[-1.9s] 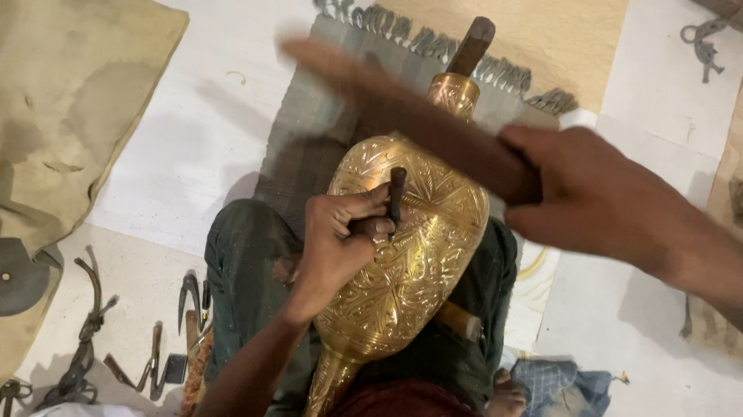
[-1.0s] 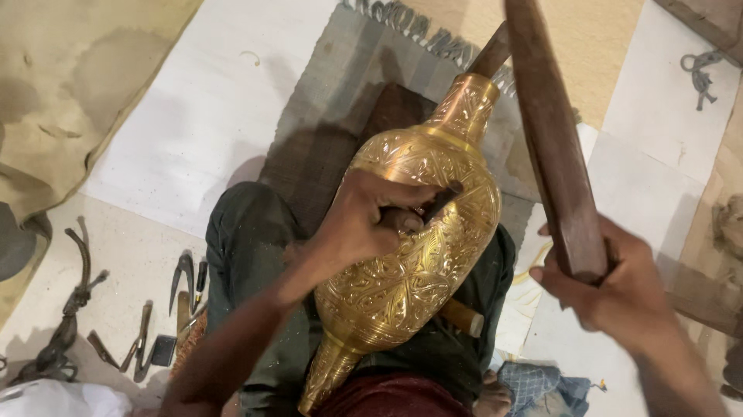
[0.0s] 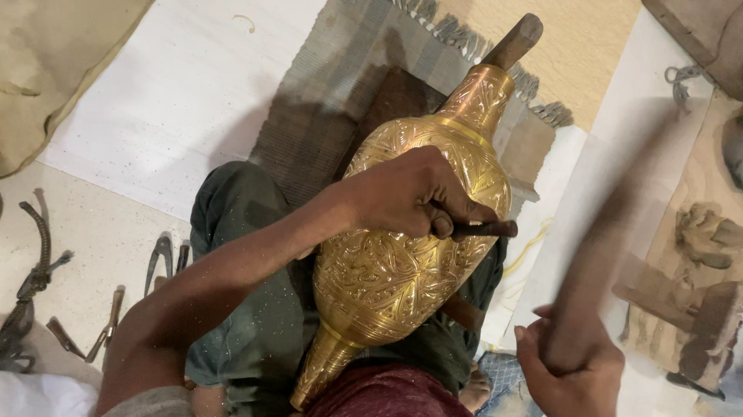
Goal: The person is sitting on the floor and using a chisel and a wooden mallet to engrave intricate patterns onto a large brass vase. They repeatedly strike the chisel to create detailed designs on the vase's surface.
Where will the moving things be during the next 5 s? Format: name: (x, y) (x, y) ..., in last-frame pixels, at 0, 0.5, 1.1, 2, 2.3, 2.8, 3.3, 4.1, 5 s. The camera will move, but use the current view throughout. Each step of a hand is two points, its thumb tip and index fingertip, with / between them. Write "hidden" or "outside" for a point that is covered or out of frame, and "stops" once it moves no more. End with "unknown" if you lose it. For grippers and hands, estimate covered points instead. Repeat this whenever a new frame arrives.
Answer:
long wooden mallet: (609, 237) (538, 232) (632, 237) (512, 212) (535, 184) (578, 162) (592, 139) (489, 154) (493, 78)
dark metal chisel: (482, 229) (478, 230) (473, 229) (459, 230) (457, 223) (453, 216) (443, 202) (434, 191) (418, 184)
left hand: (446, 229)/(461, 233) (435, 227)/(467, 229) (433, 234)/(470, 224) (420, 245)/(451, 224) (417, 247)/(447, 220) (418, 242)/(447, 206) (417, 221)/(440, 196) (413, 214)/(438, 182) (406, 201)/(424, 181)
right hand: (522, 332)/(538, 317) (510, 335)/(527, 313) (524, 313)/(539, 305) (530, 320)/(544, 304) (531, 298)/(542, 280) (549, 261)/(576, 265) (562, 234)/(582, 224) (577, 247)/(557, 224) (537, 199)/(548, 173)

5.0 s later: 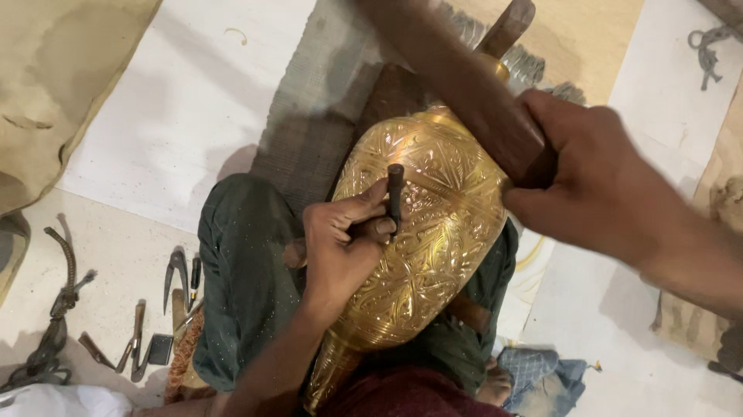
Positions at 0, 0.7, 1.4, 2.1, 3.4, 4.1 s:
long wooden mallet: (455, 83) (407, 150) (541, 240) (582, 251) (560, 296) (466, 332)
dark metal chisel: (394, 197) (349, 190) (368, 150) (472, 137) (447, 303) hidden
large engraved brass vase: (409, 229) (409, 229) (409, 227) (424, 246) (438, 279) (438, 279)
left hand: (384, 215)/(398, 195) (359, 208)/(356, 187) (382, 158)/(384, 114) (506, 118)/(505, 96) (444, 312)/(442, 291) (440, 335)/(429, 316)
right hand: (513, 209)/(524, 180) (522, 244)/(523, 210) (504, 263)/(486, 236) (553, 272)/(526, 225) (530, 362)/(544, 343) (606, 409)/(597, 347)

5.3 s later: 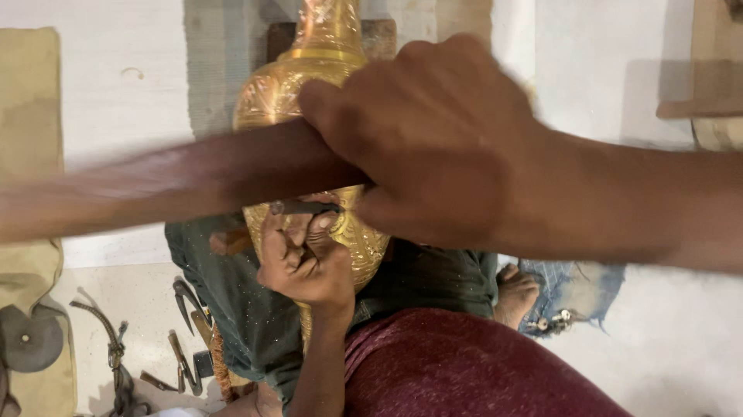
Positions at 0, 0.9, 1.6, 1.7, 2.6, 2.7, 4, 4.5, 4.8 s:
long wooden mallet: (192, 177) (292, 202) (308, 189) (247, 173) (327, 175) (311, 162) (323, 165) (334, 179) (309, 179)
dark metal chisel: (308, 207) (324, 222) (329, 219) (325, 214) (335, 211) (336, 208) (345, 212) (345, 222) (345, 225)
left hand: (309, 215)/(286, 197) (319, 226)/(320, 225) (323, 219)/(328, 213) (319, 214)/(323, 205) (326, 217)/(336, 209) (325, 225)/(333, 203) (333, 226)/(346, 201) (333, 239)/(343, 217) (337, 239)/(346, 220)
right hand: (387, 150)/(355, 103) (416, 186)/(405, 165) (432, 190)/(419, 159) (424, 181)/(407, 142) (453, 179)/(447, 154) (456, 175)/(451, 153) (468, 189)/(474, 160) (467, 200)/(473, 180) (458, 196)/(461, 182)

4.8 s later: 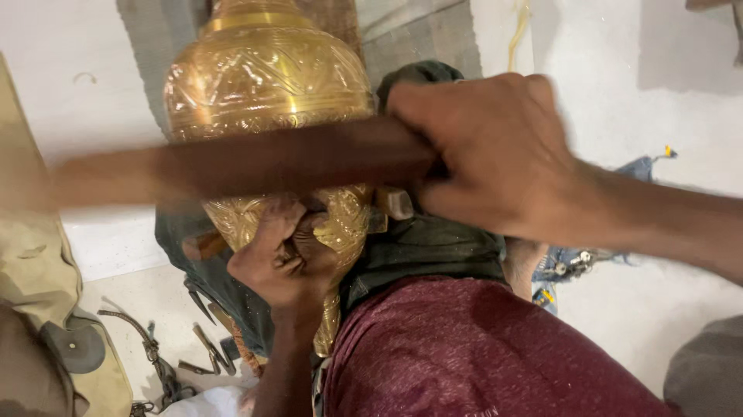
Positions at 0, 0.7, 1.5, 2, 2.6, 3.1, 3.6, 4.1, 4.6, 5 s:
long wooden mallet: (241, 163) (280, 198) (278, 155) (252, 118) (267, 144) (235, 144) outside (73, 149) (188, 88) outside
left hand: (302, 219)/(304, 199) (287, 231)/(299, 209) (290, 202)/(295, 162) (299, 208)/(290, 165) (288, 198)/(268, 178) (263, 220)/(266, 177) (236, 188)/(209, 157) (260, 205)/(207, 178) (255, 139)/(230, 115) (287, 130)/(273, 114)
right hand: (420, 152)/(419, 135) (414, 171)/(391, 150) (433, 136)/(417, 111) (444, 130)/(441, 90) (429, 136)/(433, 113) (414, 143)/(393, 108) (374, 136)/(373, 96) (347, 126)/(340, 94) (404, 83)/(382, 24) (452, 52)/outside

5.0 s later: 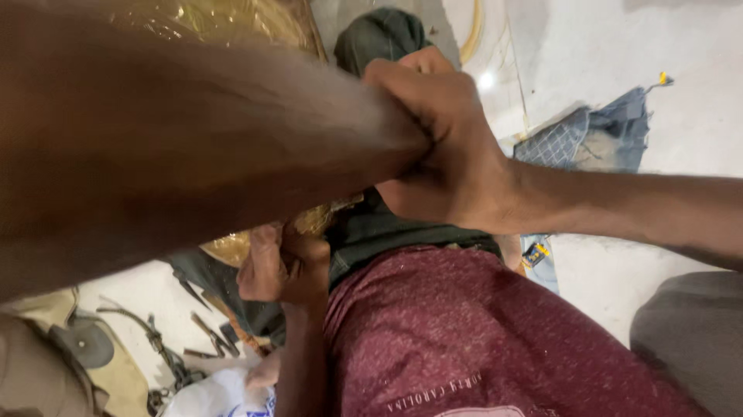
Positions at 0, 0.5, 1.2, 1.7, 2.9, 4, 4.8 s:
long wooden mallet: (197, 145) (199, 170) (274, 174) (257, 173) (333, 122) outside (11, 203)
left hand: (279, 222)/(268, 212) (294, 193)/(270, 171) (289, 198)/(270, 190) (288, 206)/(283, 186) (211, 211)/(167, 162) (221, 220)/(179, 184) (202, 210)/(187, 202)
right hand: (388, 170)/(370, 132) (388, 106)/(385, 86) (409, 122)/(397, 92) (425, 156)/(425, 130) (388, 201)/(385, 166) (337, 153)/(295, 87) (310, 178)/(257, 124)

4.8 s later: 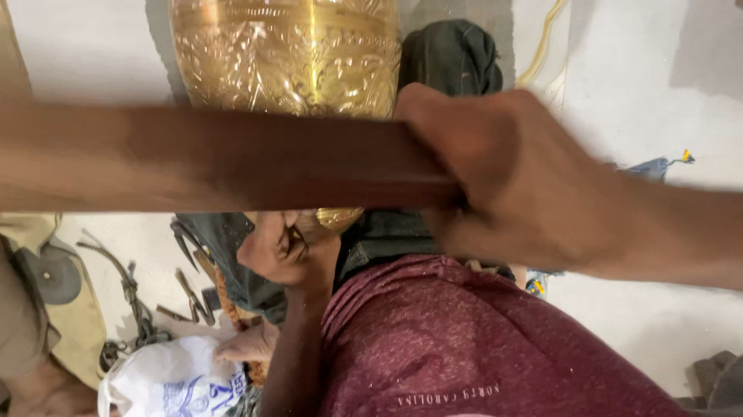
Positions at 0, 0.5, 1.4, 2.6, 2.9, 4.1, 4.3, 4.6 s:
long wooden mallet: (232, 160) (245, 190) (247, 278) (510, 107) (491, 115) (425, 77) (428, 96) (427, 71)
dark metal chisel: hidden hidden hidden (227, 133) (244, 123) (301, 118) (328, 114) (332, 118)
left hand: (296, 189)/(292, 180) (305, 221)/(305, 215) (323, 213)/(316, 215) (259, 135)/(218, 105) (261, 123)/(216, 91) (298, 144)/(283, 94) (301, 152)/(311, 98) (314, 159)/(317, 99)
right hand: (434, 193)/(417, 149) (438, 195)/(417, 150) (426, 218)/(421, 187) (441, 211)/(459, 186) (442, 215)/(458, 181) (424, 215)/(431, 171) (434, 218)/(445, 178) (469, 202)/(477, 160)

